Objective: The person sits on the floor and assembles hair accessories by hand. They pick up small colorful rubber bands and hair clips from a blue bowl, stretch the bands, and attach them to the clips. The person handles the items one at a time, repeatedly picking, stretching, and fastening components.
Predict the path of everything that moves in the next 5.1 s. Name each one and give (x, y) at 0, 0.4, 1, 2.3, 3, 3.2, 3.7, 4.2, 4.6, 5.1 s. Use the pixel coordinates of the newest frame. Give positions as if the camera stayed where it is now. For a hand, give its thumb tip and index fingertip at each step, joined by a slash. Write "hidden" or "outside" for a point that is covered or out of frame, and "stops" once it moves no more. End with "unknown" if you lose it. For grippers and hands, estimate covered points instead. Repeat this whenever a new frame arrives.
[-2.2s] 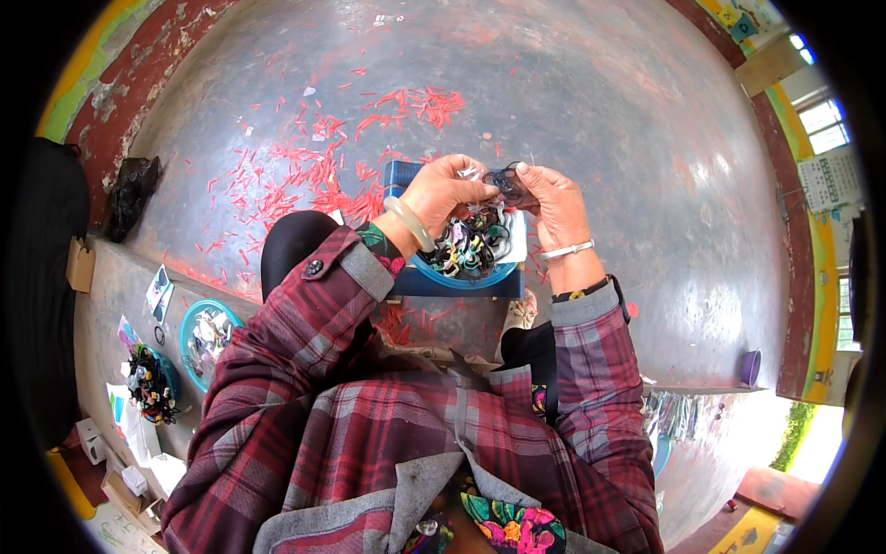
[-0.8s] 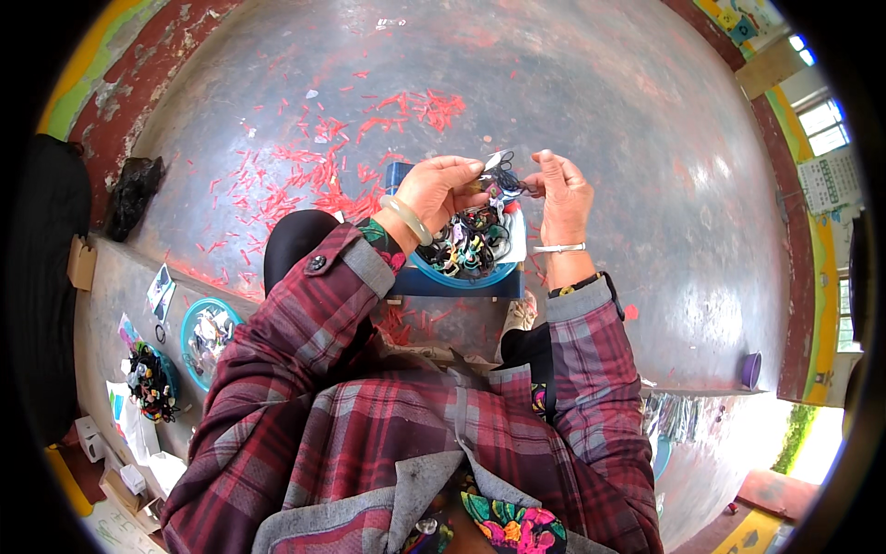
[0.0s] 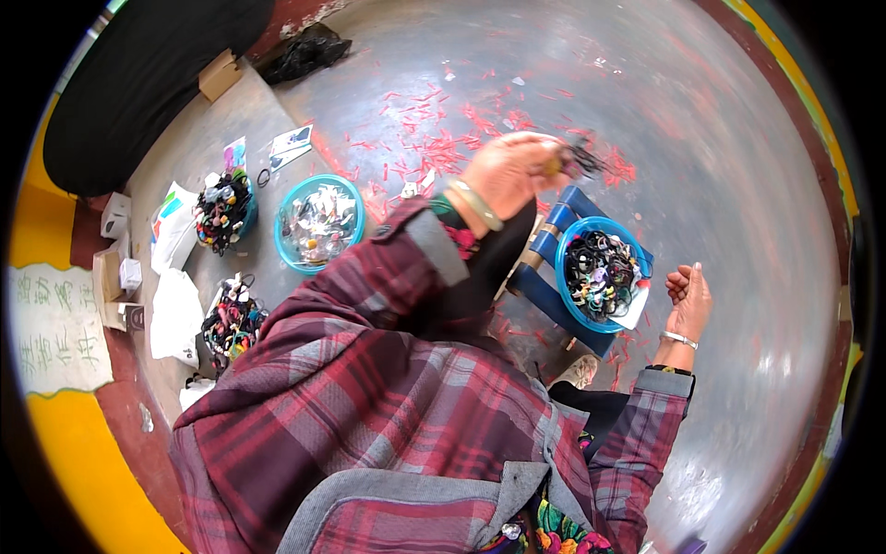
small clear bag filled with dark hair ties: (581, 157) (302, 160) (308, 183) hidden hidden hidden hidden hidden hidden hidden
empty clear plastic bag with red strip: hidden hidden hidden hidden hidden hidden hidden (653, 289) (668, 253) (658, 259)
left hand: (545, 143)/(557, 146) (284, 167)/(287, 162) (296, 185)/(299, 178) (448, 96)/(448, 102) (657, 207)/(647, 227) (652, 205)/(641, 222) (650, 213)/(638, 227) (648, 215)/(635, 229) (653, 239)/(649, 248) (651, 249)/(650, 254)
right hand: (698, 265)/(682, 269) (670, 263)/(656, 270) (652, 270)/(640, 277) (691, 278)/(680, 281) (627, 311)/(632, 326) (627, 311)/(633, 324) (629, 313)/(632, 324) (651, 309)/(651, 322) (678, 284)/(673, 271) (664, 273)/(651, 268)

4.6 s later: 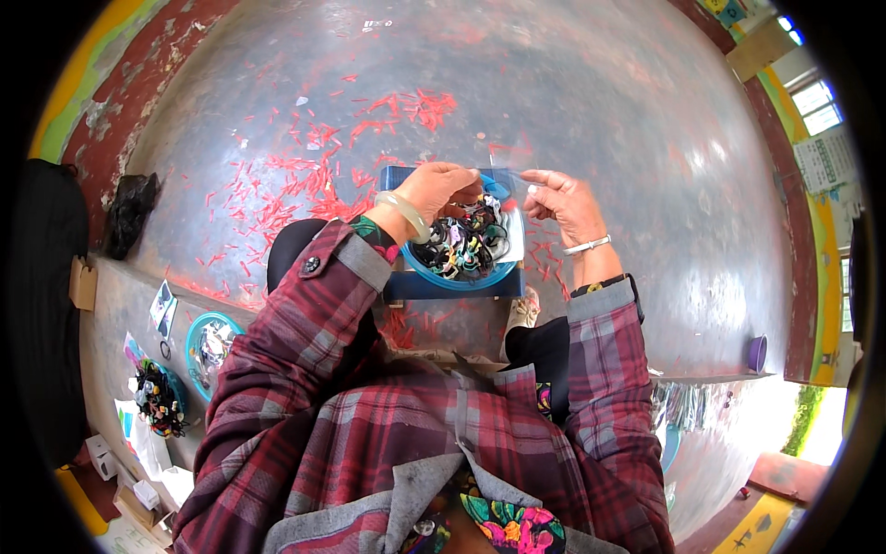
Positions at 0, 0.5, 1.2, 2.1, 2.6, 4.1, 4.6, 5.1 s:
empty clear plastic bag with red strip: (503, 169) (495, 183) (495, 182) (482, 154) (480, 154) (498, 165) stops
left hand: (474, 170)/(481, 179) (479, 180)/(485, 184) (475, 167)/(487, 171) (460, 152)/(471, 155) (461, 153)/(472, 155) (481, 177)/(484, 186) stops
right hand: (535, 190)/(524, 179) (509, 193)/(496, 196) (498, 190)/(492, 185) (537, 207)/(536, 209) (520, 215)/(526, 218) (499, 196)/(495, 195) stops

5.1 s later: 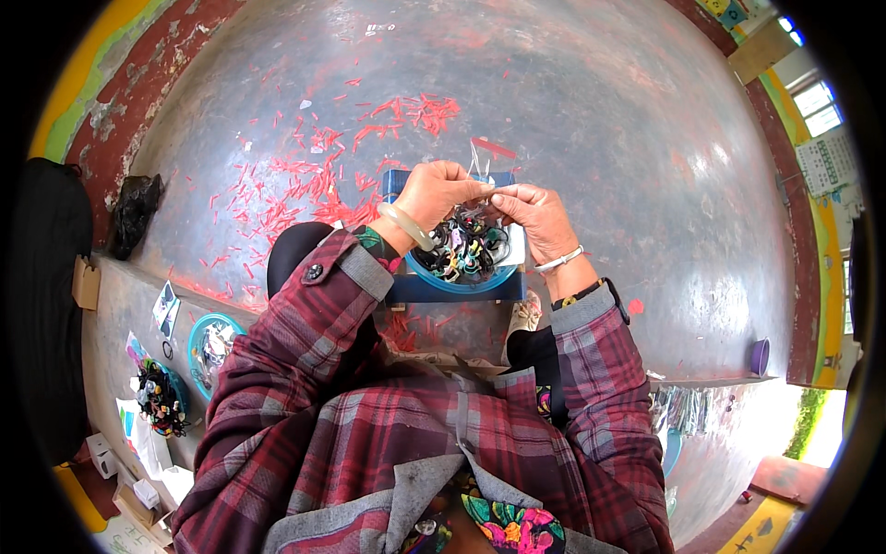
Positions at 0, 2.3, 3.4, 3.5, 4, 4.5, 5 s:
empty clear plastic bag with red strip: (491, 169) (497, 172) (503, 167) (503, 167) (502, 167) (504, 153) (509, 155)
left hand: (486, 184)/(479, 193) (481, 177)/(487, 180) (490, 186)/(488, 187) (492, 190)/(489, 190) (483, 184)/(478, 186) (469, 176)/(463, 172) (490, 196)/(480, 186)
right hand: (498, 200)/(490, 197) (497, 193)/(493, 193) (507, 183)/(514, 187) (507, 184)/(515, 188) (510, 177)/(517, 182) (498, 178)/(492, 177) (509, 181)/(503, 184)

